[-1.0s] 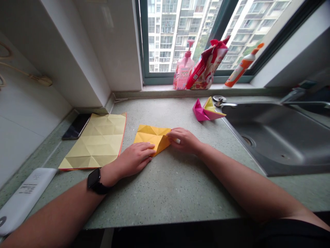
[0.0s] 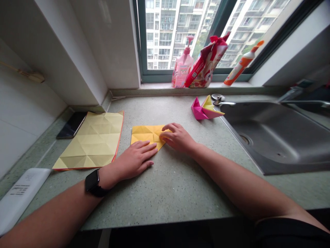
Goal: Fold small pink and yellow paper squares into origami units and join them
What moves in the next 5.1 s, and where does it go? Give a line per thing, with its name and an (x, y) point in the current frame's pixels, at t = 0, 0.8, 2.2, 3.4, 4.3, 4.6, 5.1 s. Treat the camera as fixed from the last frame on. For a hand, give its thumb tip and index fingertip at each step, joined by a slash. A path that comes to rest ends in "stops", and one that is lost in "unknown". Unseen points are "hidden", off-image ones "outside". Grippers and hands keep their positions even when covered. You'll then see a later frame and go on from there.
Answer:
golden yellow origami paper: (149, 136) (150, 134) (151, 134) (155, 134) (153, 140) (153, 138) (155, 136)
left hand: (153, 163)/(159, 152) (151, 164)/(156, 156) (151, 165)/(155, 157) (139, 146)/(142, 147) (141, 147)/(146, 145) (146, 153)/(150, 144) (149, 157)/(154, 148)
right hand: (163, 138)/(160, 139) (160, 155)/(155, 154) (174, 128)/(175, 133) (166, 143)/(163, 143) (164, 150)/(156, 148) (161, 149)/(153, 145) (161, 147)/(154, 145)

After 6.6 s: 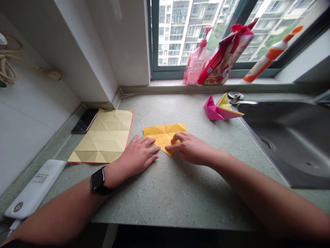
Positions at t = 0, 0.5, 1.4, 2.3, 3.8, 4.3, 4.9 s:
golden yellow origami paper: (166, 136) (165, 136) (165, 135) (166, 135) (169, 149) (170, 151) (164, 146)
left hand: (157, 157)/(160, 150) (147, 145)/(148, 143) (165, 162)/(165, 158) (147, 145)/(149, 142) (153, 149)/(157, 143) (161, 161)/(165, 151) (162, 164)/(165, 159)
right hand: (176, 149)/(165, 150) (177, 149)/(165, 151) (176, 149)/(164, 150) (177, 147)/(164, 147) (178, 143)/(174, 145) (172, 143)/(166, 144) (168, 147)/(167, 147)

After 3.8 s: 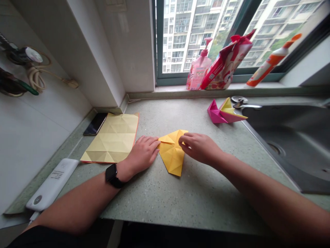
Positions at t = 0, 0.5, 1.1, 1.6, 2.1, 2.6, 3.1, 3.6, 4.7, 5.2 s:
golden yellow origami paper: (173, 151) (174, 153) (169, 148) (168, 148) (172, 152) (172, 149) (171, 147) (172, 144) stops
left hand: (158, 151)/(162, 145) (166, 163)/(170, 153) (167, 166)/(169, 160) (155, 154)/(159, 155) (156, 148)/(160, 147) (153, 145)/(159, 143) (160, 151)/(164, 145) (169, 161)/(173, 153) (170, 159)/(173, 151) (166, 153)/(167, 152)
right hand: (182, 145)/(178, 147) (176, 145)/(170, 146) (173, 150)/(171, 149) (178, 152)/(174, 153) (182, 152)/(187, 157) (182, 147)/(185, 150) (179, 143)/(182, 146) (180, 141)/(177, 140) (178, 151)/(172, 151) (177, 151)/(171, 151)

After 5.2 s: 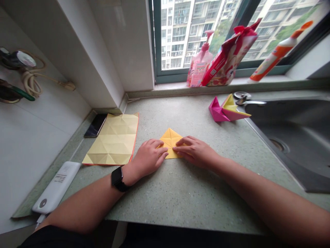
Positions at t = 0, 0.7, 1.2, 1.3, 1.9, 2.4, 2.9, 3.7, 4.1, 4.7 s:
left hand: (167, 154)/(168, 152) (153, 150)/(149, 154) (167, 159)/(172, 151) (168, 161)/(172, 152) (170, 161)/(173, 151) (169, 161)/(173, 152) (169, 160)/(174, 150) (159, 152)/(159, 152) (157, 156)/(156, 144) (153, 154)/(158, 154)
right hand: (178, 152)/(172, 152) (178, 152)/(172, 152) (177, 151)/(172, 151) (177, 151)/(172, 152) (177, 151)/(173, 152) (186, 150)/(185, 151) (197, 138)/(196, 142) (182, 152)/(174, 148) (182, 156)/(173, 148) (195, 150)/(199, 151)

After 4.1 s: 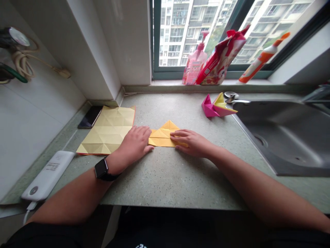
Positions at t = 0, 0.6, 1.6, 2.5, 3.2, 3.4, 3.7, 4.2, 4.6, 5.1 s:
left hand: (152, 147)/(151, 136) (149, 145)/(154, 145) (152, 144)/(154, 131) (154, 145)/(158, 145) (152, 144)/(159, 140) (155, 143)/(157, 144) (153, 139)/(154, 141) (146, 137)/(156, 131) (159, 147)/(166, 143) (163, 150)/(167, 144)
right hand: (175, 148)/(168, 140) (188, 142)/(191, 143) (182, 136)/(176, 136) (180, 141)/(171, 134) (183, 136)/(178, 137) (182, 137)/(177, 138) (182, 136)/(177, 135) (183, 135)/(176, 132) (183, 134)/(177, 132) (175, 144)/(168, 143)

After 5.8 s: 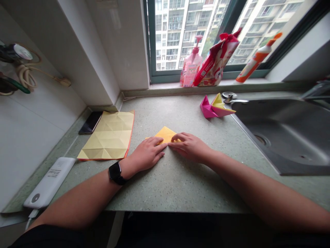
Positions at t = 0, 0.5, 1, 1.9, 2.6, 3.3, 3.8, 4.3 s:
golden yellow origami paper: (166, 136) (167, 136) (167, 137) (167, 136) (167, 137) (164, 137) (164, 141) (160, 139)
left hand: (164, 154)/(168, 146) (164, 154)/(167, 147) (164, 154)/(167, 147) (157, 147)/(158, 147) (143, 136)/(147, 134) (150, 143)/(155, 145) (160, 149)/(160, 154) (165, 151)/(169, 148)
right hand: (174, 147)/(167, 147) (180, 146)/(177, 149) (194, 141)/(197, 149) (174, 150)/(167, 146) (174, 151)/(167, 146) (174, 147)/(168, 142) (174, 144)/(167, 138) (172, 150)/(169, 151)

